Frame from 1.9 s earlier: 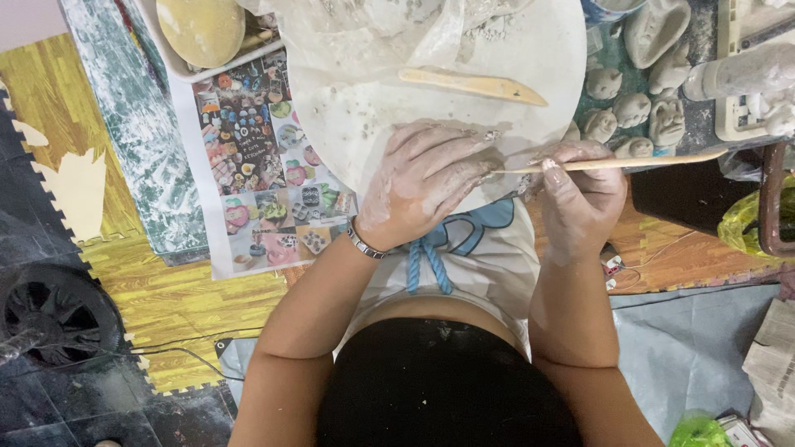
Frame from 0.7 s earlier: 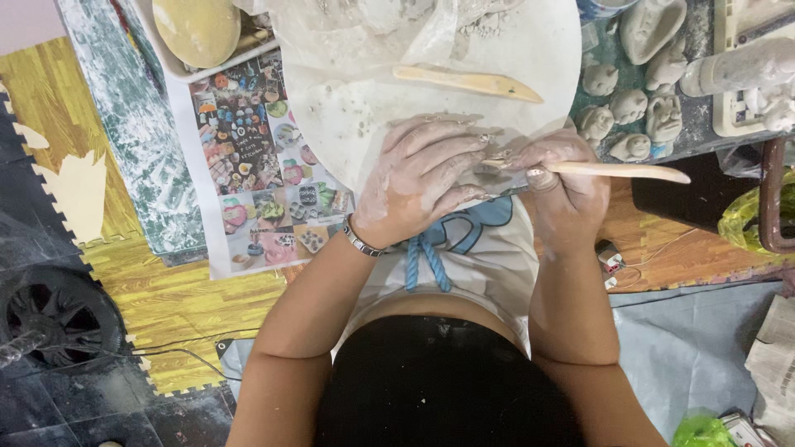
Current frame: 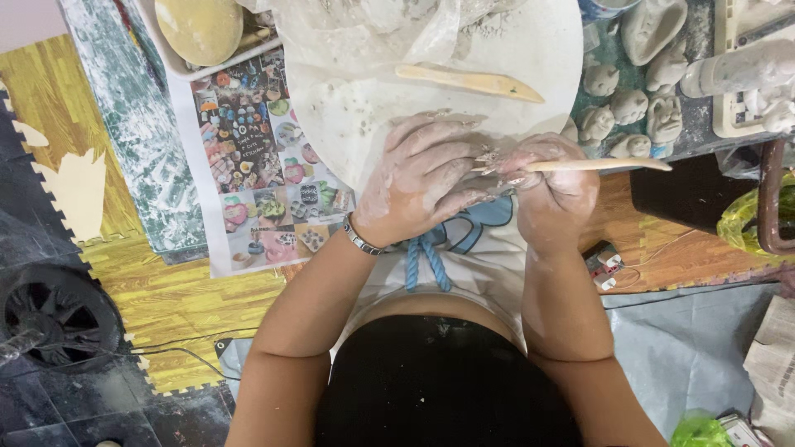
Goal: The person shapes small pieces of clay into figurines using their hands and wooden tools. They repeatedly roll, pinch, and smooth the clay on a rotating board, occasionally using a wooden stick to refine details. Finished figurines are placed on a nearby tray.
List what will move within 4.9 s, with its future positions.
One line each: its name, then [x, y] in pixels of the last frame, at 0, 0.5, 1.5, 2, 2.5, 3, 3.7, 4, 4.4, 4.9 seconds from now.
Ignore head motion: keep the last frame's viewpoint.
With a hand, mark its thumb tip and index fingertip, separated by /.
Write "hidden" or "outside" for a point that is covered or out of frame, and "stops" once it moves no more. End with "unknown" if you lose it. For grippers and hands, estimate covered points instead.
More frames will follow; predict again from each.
long wooden modeling tool: [584, 165] [582, 170] [607, 152] [596, 144] [596, 138] [600, 137] [602, 133] [626, 102] [575, 21] [578, 24]
left hand: [480, 199]/[474, 162] [487, 205]/[470, 166] [483, 194]/[478, 158] [456, 171]/[458, 149] [456, 170]/[457, 148] [458, 172]/[456, 150] [456, 170]/[455, 149] [448, 168]/[450, 146] [431, 154]/[430, 136] [428, 151]/[432, 132]
right hand: [514, 159]/[512, 166] [510, 180]/[511, 180] [556, 163]/[553, 156] [544, 150]/[548, 145] [543, 145]/[542, 141] [545, 146]/[546, 139] [555, 138]/[553, 137] [574, 115]/[570, 118] [521, 101]/[582, 22] [512, 114]/[526, 77]

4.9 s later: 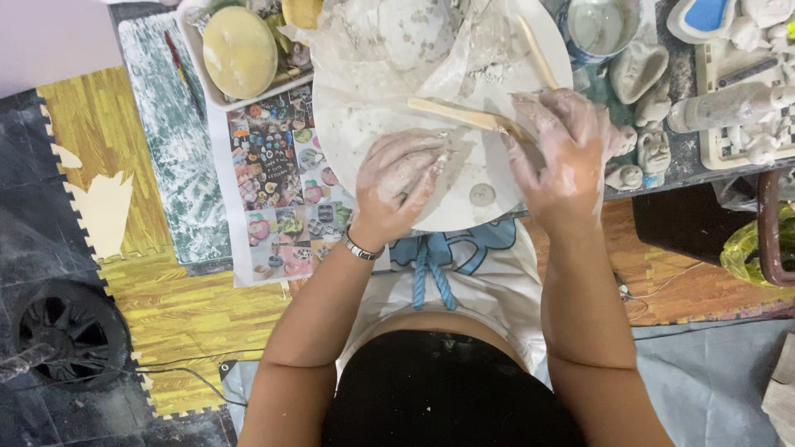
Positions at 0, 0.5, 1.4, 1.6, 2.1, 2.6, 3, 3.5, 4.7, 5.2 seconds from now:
left hand: [435, 171]/[438, 155] [462, 207]/[457, 197] [446, 193]/[444, 180] [418, 154]/[418, 137] [424, 161]/[424, 147] [418, 150]/[422, 141] [425, 158]/[425, 144] [410, 150]/[413, 144] [422, 164]/[424, 146] [431, 179]/[428, 146]
right hand: [507, 141]/[519, 109] [486, 104]/[484, 86] [422, 39]/[430, 27] [441, 77]/[446, 68] [448, 175]/[451, 157] [442, 171]/[445, 141] [442, 181]/[446, 154] [455, 173]/[458, 142] [453, 152]/[462, 153] [446, 157]/[441, 154]

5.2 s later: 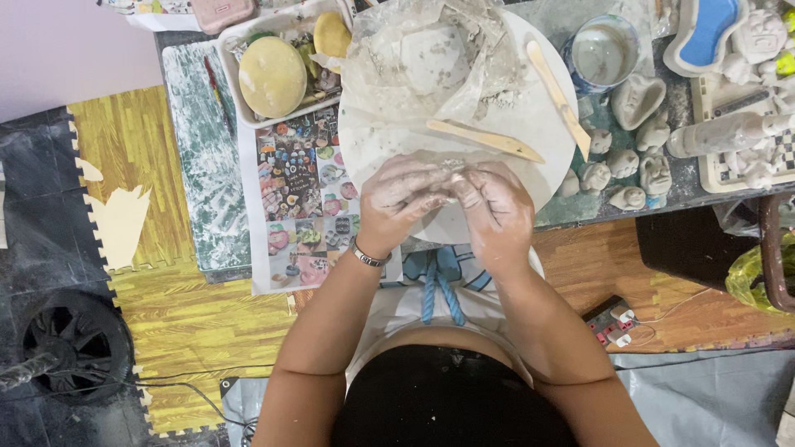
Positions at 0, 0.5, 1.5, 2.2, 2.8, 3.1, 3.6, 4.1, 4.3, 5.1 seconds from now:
small pinch of gray clay: [451, 181] [449, 184] [434, 195] [439, 197] [443, 196] [448, 195] [492, 173] [490, 176] [493, 175] [503, 172]
left hand: [445, 200]/[442, 170] [443, 202]/[441, 178] [434, 205]/[433, 177] [440, 210]/[438, 181] [439, 205]/[438, 177] [439, 202]/[440, 186] [420, 187]/[427, 187] [440, 203]/[431, 191] [439, 206]/[427, 195] [437, 198]/[434, 190]
right hand: [460, 180]/[454, 177] [453, 190]/[455, 187] [450, 211]/[440, 198] [451, 211]/[445, 201] [459, 207]/[446, 194] [461, 207]/[447, 193] [493, 178]/[492, 166] [491, 180]/[499, 173] [491, 179]/[497, 172] [496, 178]/[521, 172]

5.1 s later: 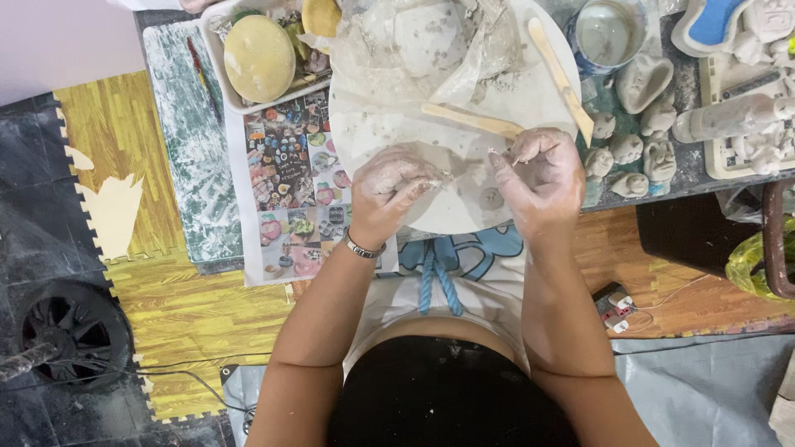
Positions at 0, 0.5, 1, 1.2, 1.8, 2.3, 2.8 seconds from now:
small pinch of gray clay: [504, 156] [501, 155] hidden hidden hidden [460, 168] [450, 176]
right hand: [496, 163]/[523, 156] [494, 156]/[508, 151] [502, 160]/[517, 124] [492, 156]/[501, 135] [488, 162]/[497, 127] [475, 176]/[487, 144] [494, 167]/[505, 139]

